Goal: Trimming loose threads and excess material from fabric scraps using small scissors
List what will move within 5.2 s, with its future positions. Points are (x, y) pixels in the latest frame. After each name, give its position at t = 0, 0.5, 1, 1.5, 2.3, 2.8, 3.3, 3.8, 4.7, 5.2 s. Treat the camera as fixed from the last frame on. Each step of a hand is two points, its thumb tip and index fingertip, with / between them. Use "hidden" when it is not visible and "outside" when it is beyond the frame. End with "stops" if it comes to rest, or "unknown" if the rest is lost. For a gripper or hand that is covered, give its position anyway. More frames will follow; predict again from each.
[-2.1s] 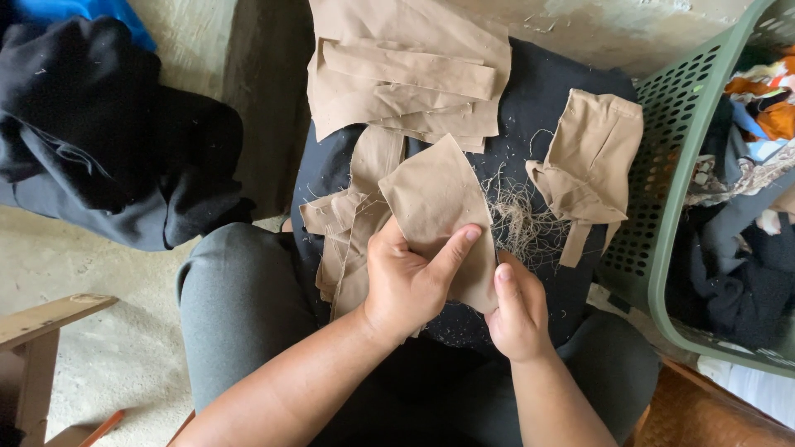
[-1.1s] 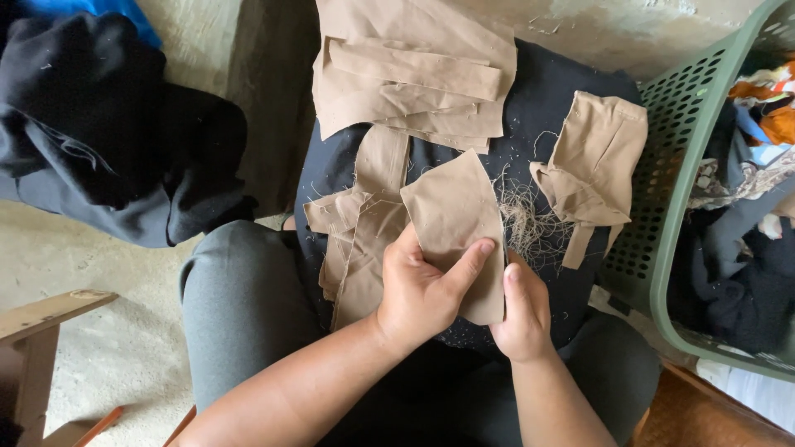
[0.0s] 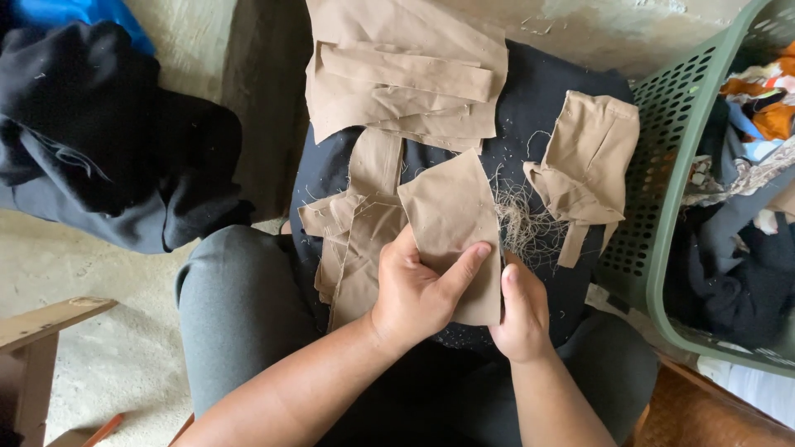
small metal thread snips: (503, 248) (503, 249) (503, 258) (501, 258) (505, 255) (504, 256) (508, 256) (506, 257) (510, 277) (500, 272)
left hand: (495, 248)/(472, 239) (497, 248)/(470, 241) (497, 245)/(470, 240) (497, 246)/(471, 239) (498, 251)/(473, 244) (496, 252)/(473, 245) (500, 257)/(478, 248) (498, 255)/(478, 246) (480, 248)/(467, 246) (471, 245)/(467, 248)
right hand: (513, 266)/(469, 261) (514, 266)/(471, 268) (517, 267)/(472, 266) (515, 268)/(473, 271) (517, 267)/(470, 261) (519, 267)/(472, 263) (517, 267)/(477, 260) (515, 264)/(475, 271) (484, 286)/(491, 311) (510, 283)/(468, 253)

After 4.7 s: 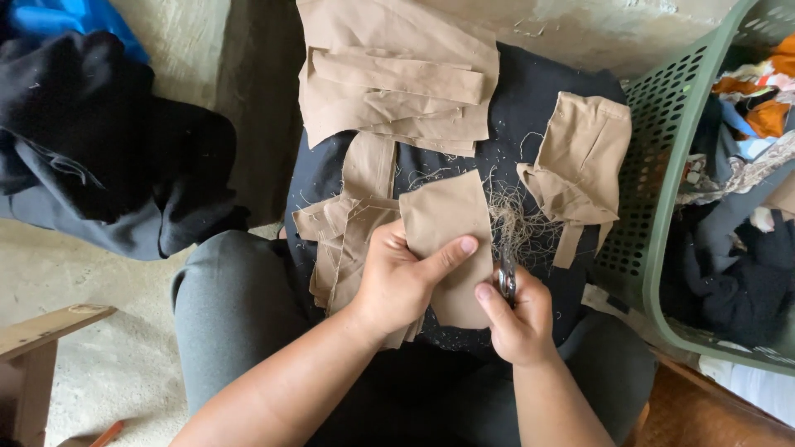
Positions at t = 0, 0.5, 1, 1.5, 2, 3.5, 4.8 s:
tan fabric strip: (452, 238) (451, 240) (456, 247) (456, 249) (456, 246) (460, 253) (467, 267)
small metal thread snips: (507, 276) (497, 271) (498, 264) (498, 263) (496, 260) (501, 250) (505, 248)
left hand: (475, 247)/(462, 246) (466, 245)/(462, 247) (474, 253)/(464, 245) (474, 252)/(465, 245) (474, 251)/(466, 243) (487, 258)/(472, 263) (482, 253)/(477, 261)
right hand: (481, 285)/(488, 310) (507, 282)/(465, 252) (507, 276)/(470, 247) (508, 275)/(469, 248) (506, 272)/(468, 254) (514, 258)/(476, 283) (520, 257)/(479, 277)

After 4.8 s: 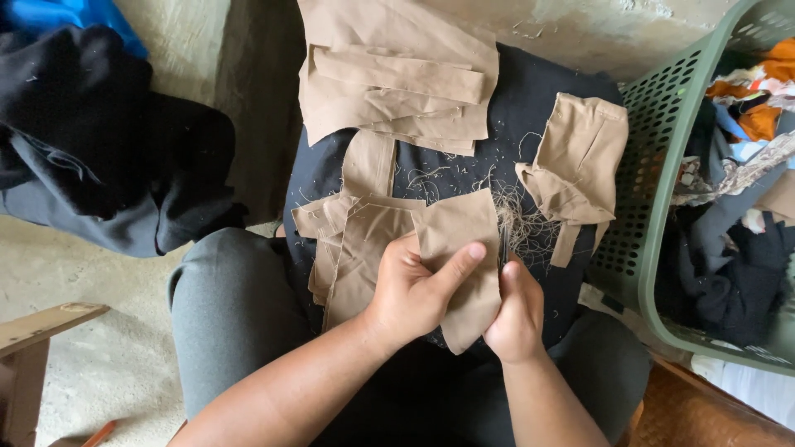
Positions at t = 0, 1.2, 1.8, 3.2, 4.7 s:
small metal thread snips: (504, 248) (495, 263) (493, 256) (491, 257) (499, 248)
left hand: (481, 253)/(476, 261) (468, 246)/(474, 248) (465, 245)/(468, 251) (473, 243)/(476, 241) (478, 254)/(481, 241)
right hand: (519, 258)/(478, 277) (504, 272)/(466, 240) (500, 268)/(464, 242) (495, 266)/(459, 259) (499, 262)/(467, 238)

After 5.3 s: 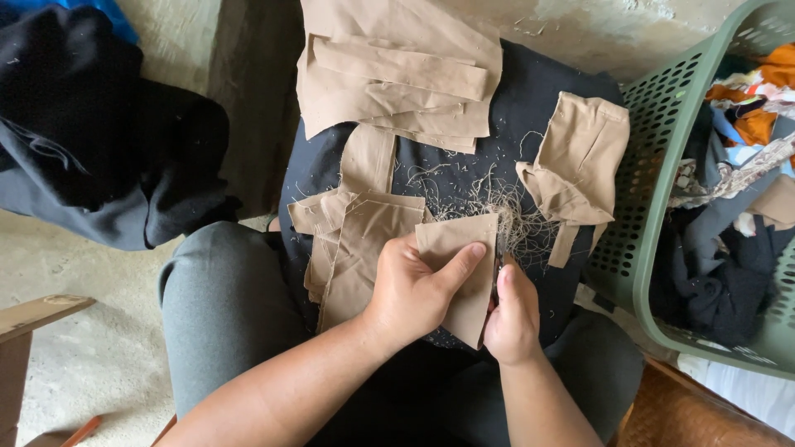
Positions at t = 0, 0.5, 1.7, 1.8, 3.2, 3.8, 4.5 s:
tan fabric strip: (467, 281) (460, 276) (464, 278) (464, 278) (475, 267) (466, 280) (464, 282)
small metal thread snips: (498, 266) (492, 266) (494, 263) (495, 263) (563, 241) (496, 264) (498, 257)
left hand: (481, 252)/(485, 243) (472, 245)/(479, 245) (472, 251)/(476, 254) (472, 253)/(476, 255) (489, 270)/(493, 265) (470, 250)/(476, 256) (471, 252)/(474, 258)
right hand: (505, 268)/(471, 238) (498, 276)/(461, 252) (502, 274)/(463, 265) (501, 271)/(464, 250) (523, 243)/(524, 233) (501, 279)/(470, 245) (503, 272)/(469, 257)

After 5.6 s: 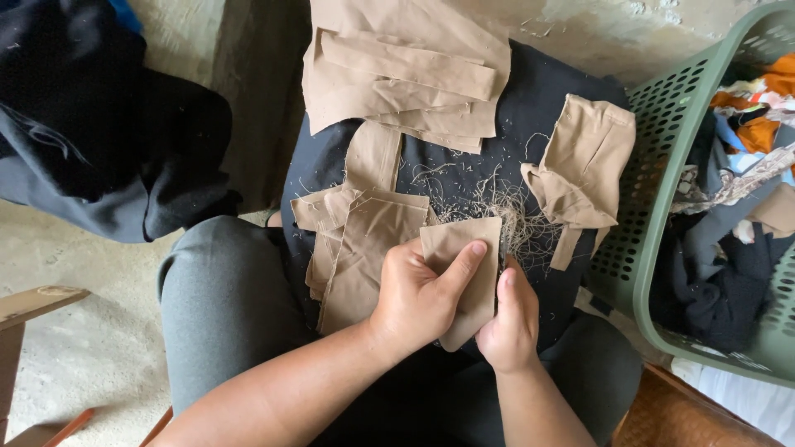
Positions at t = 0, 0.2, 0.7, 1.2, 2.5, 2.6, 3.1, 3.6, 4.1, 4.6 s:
tan fabric strip: hidden hidden hidden hidden hidden hidden hidden (469, 282) (520, 363) (553, 323)
small metal thread snips: (503, 258) (503, 258) (503, 257) (502, 258) (507, 254) (507, 254) (504, 258) (495, 277) (497, 282) (558, 266)
left hand: (479, 251)/(483, 258) (480, 253)/(484, 259) (480, 253)/(487, 256) (478, 254)/(484, 258) (481, 257)/(481, 272) (480, 257)/(483, 265) (479, 257)/(484, 261) (472, 231)/(472, 241) (494, 294)/(486, 265) (454, 210)/(440, 206)
right hand: (509, 275)/(470, 254) (509, 273)/(471, 251) (509, 271)/(470, 259) (513, 272)/(475, 246) (515, 273)/(484, 241) (515, 273)/(480, 243) (510, 273)/(471, 260) (460, 295)/(461, 285) (488, 319)/(493, 317) (533, 303)/(532, 290)

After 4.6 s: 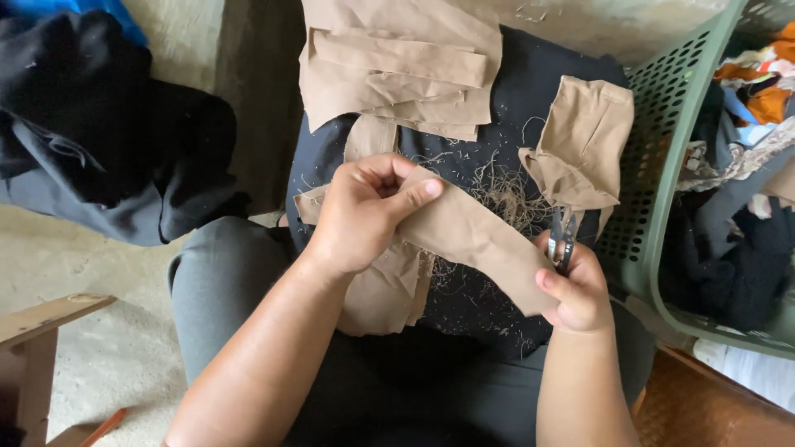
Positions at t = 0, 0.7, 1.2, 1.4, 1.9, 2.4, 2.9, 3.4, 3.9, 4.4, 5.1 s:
tan fabric strip: (470, 233) (608, 188) (547, 113) outside stops
small metal thread snips: (560, 242) (610, 230) (573, 135) (602, 156) (588, 224) (556, 225) (556, 225) (548, 217) (572, 220) (579, 218) (571, 217)
tan fabric piece with angled corners: (380, 292) (380, 292) (380, 292) (380, 292) (458, 254) (511, 254) (521, 222) (520, 228) (521, 224) (523, 232) (520, 215)
left hand: (446, 189)/(434, 188) (444, 220)/(459, 203) (431, 167)/(429, 141) (446, 146)/(442, 118) (436, 218)/(435, 195) (511, 237)/(512, 225) (510, 187)/(514, 204) (499, 192)/(505, 206) (491, 240)/(481, 216) (501, 238)/(476, 244) (543, 226)/(510, 215)
right hand: (537, 280)/(536, 268) (546, 245)/(595, 239) (529, 150)/(554, 152) (583, 158)/(566, 181) (579, 234)/(584, 212) (522, 278)/(515, 231) (513, 231)/(532, 253) (559, 239)/(507, 220) (535, 225)/(531, 247) (527, 227)/(526, 231) (529, 221)/(525, 234)

